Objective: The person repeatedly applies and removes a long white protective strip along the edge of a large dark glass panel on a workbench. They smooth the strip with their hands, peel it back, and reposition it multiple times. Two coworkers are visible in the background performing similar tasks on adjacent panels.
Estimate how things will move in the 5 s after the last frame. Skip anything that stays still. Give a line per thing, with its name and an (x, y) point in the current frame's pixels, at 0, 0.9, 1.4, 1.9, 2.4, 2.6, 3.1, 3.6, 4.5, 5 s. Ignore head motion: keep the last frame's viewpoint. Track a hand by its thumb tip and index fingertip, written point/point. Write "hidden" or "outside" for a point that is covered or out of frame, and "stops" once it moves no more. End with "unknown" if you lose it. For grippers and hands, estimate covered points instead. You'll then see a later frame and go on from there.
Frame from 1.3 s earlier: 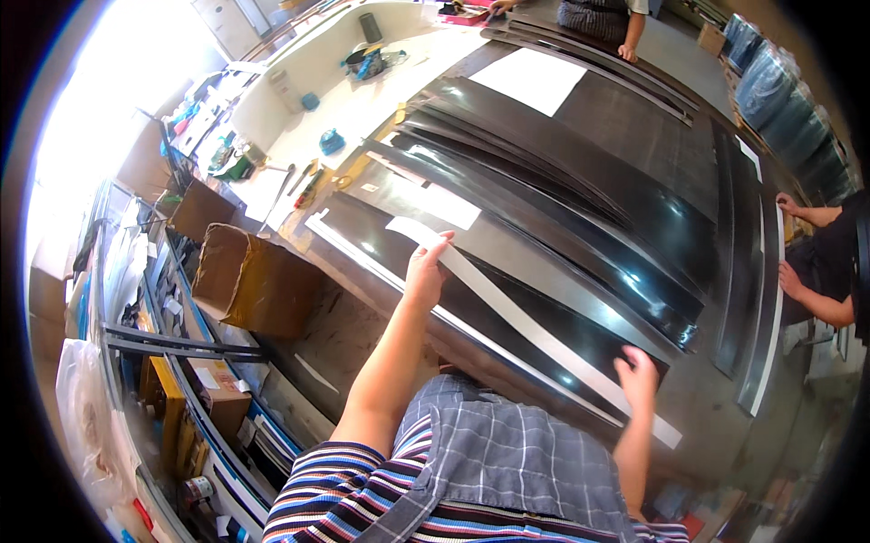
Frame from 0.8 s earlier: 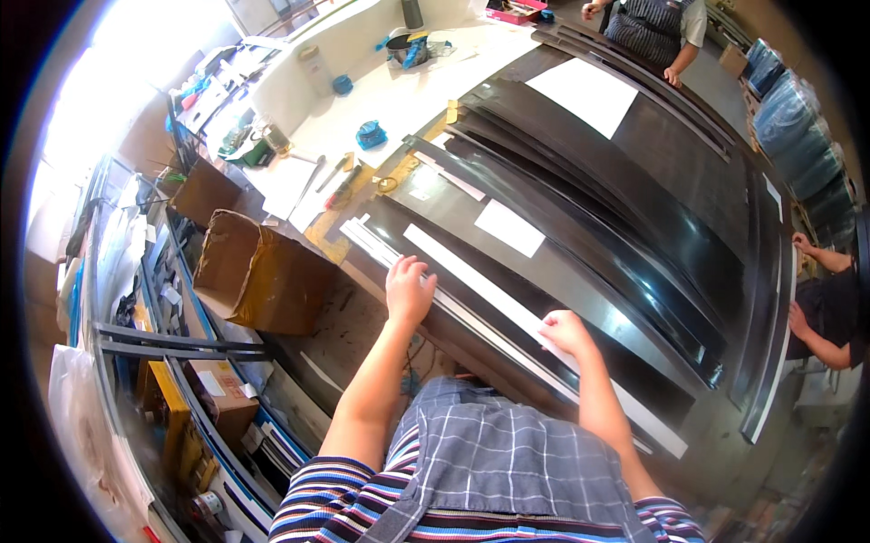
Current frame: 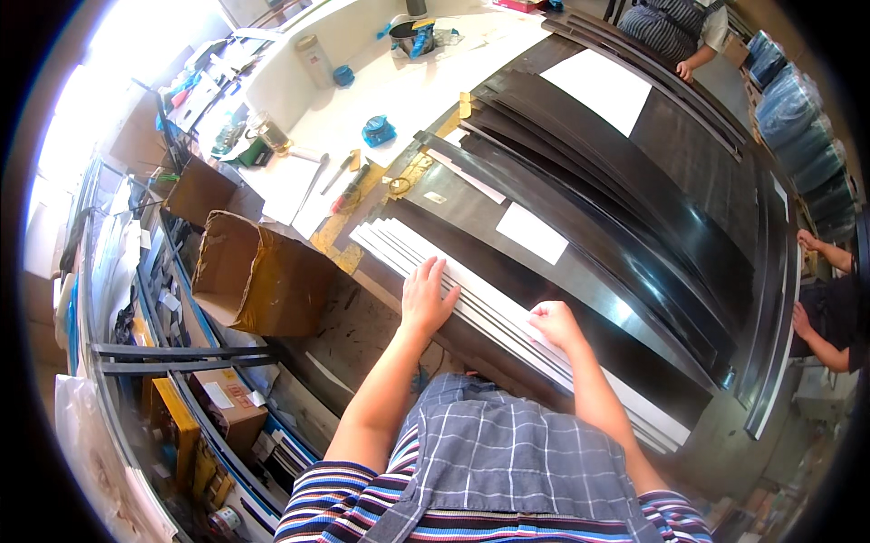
long white strip: (511, 312) (510, 311) (524, 326) (530, 333) (539, 340) (554, 347) (573, 360) (586, 369) (614, 378) (614, 378)
left hand: (456, 289)/(442, 261) (418, 263)/(412, 243) (406, 260)/(404, 243) (399, 257)/(397, 238) (442, 268)/(440, 257) (571, 355)/(567, 348) (573, 357)/(560, 349) (619, 397)/(617, 392) (673, 289)/(669, 287) (718, 376)/(736, 372)
right hand: (528, 318)/(529, 320) (532, 321)/(533, 323) (605, 379)/(612, 383) (603, 376)/(609, 380) (599, 373)/(605, 376) (595, 370)/(600, 370) (660, 424)/(669, 430) (663, 426)/(667, 431) (686, 359)/(700, 340) (705, 304)/(706, 301)

